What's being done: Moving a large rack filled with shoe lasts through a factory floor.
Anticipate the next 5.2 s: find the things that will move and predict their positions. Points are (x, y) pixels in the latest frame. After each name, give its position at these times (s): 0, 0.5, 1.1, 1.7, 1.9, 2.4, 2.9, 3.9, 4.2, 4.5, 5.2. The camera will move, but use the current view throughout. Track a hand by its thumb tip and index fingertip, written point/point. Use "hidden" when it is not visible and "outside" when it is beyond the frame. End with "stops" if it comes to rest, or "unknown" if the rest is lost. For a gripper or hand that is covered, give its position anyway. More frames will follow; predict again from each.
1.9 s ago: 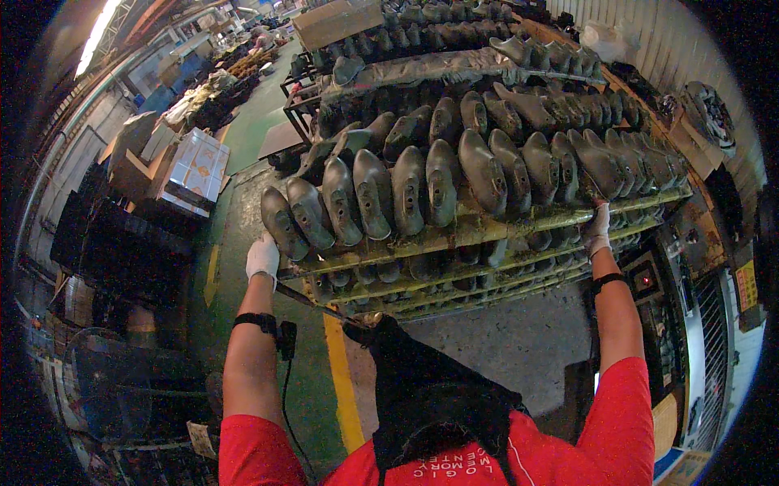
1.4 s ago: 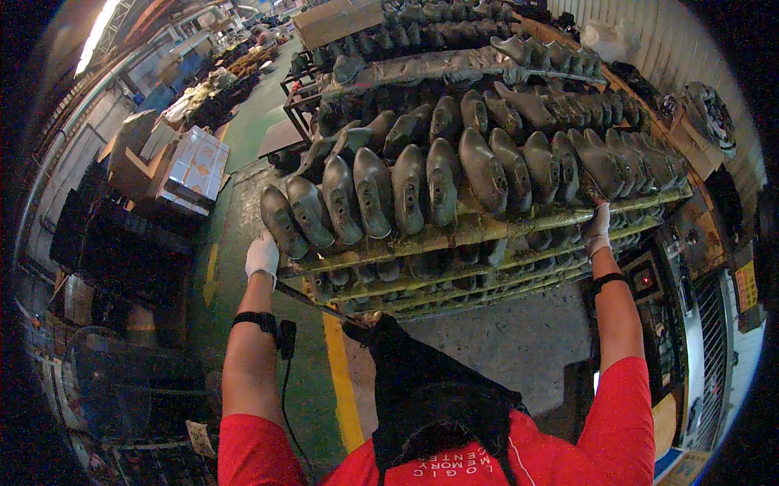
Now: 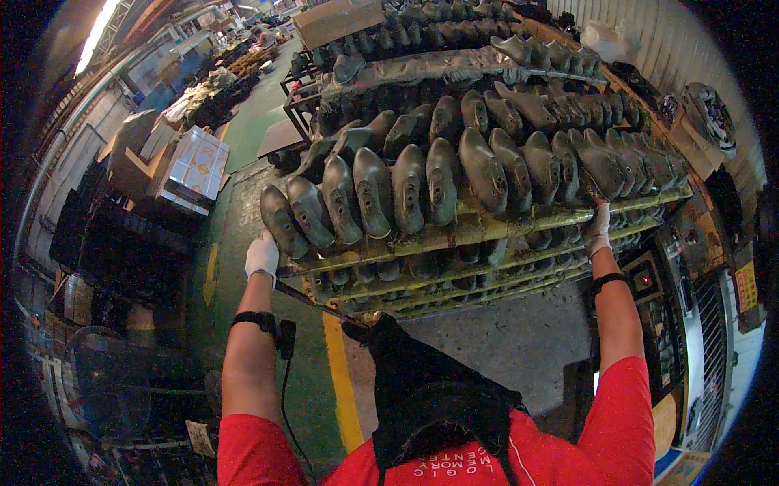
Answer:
left hand: (267, 229)/(265, 244) (266, 230)/(265, 245) (266, 230)/(266, 244) (266, 229)/(265, 244) (266, 229)/(264, 244) (266, 229)/(266, 244) (266, 230)/(264, 244) (247, 227)/(255, 235) (261, 242)/(261, 244) (272, 234)/(268, 245) (272, 233)/(270, 245)
right hand: (601, 198)/(591, 193) (600, 198)/(591, 193) (598, 198)/(589, 193) (599, 199)/(591, 193) (599, 199)/(591, 193) (600, 199)/(591, 193) (600, 198)/(589, 192) (586, 196)/(574, 192) (593, 198)/(578, 192) (596, 198)/(582, 189) (598, 201)/(584, 196)

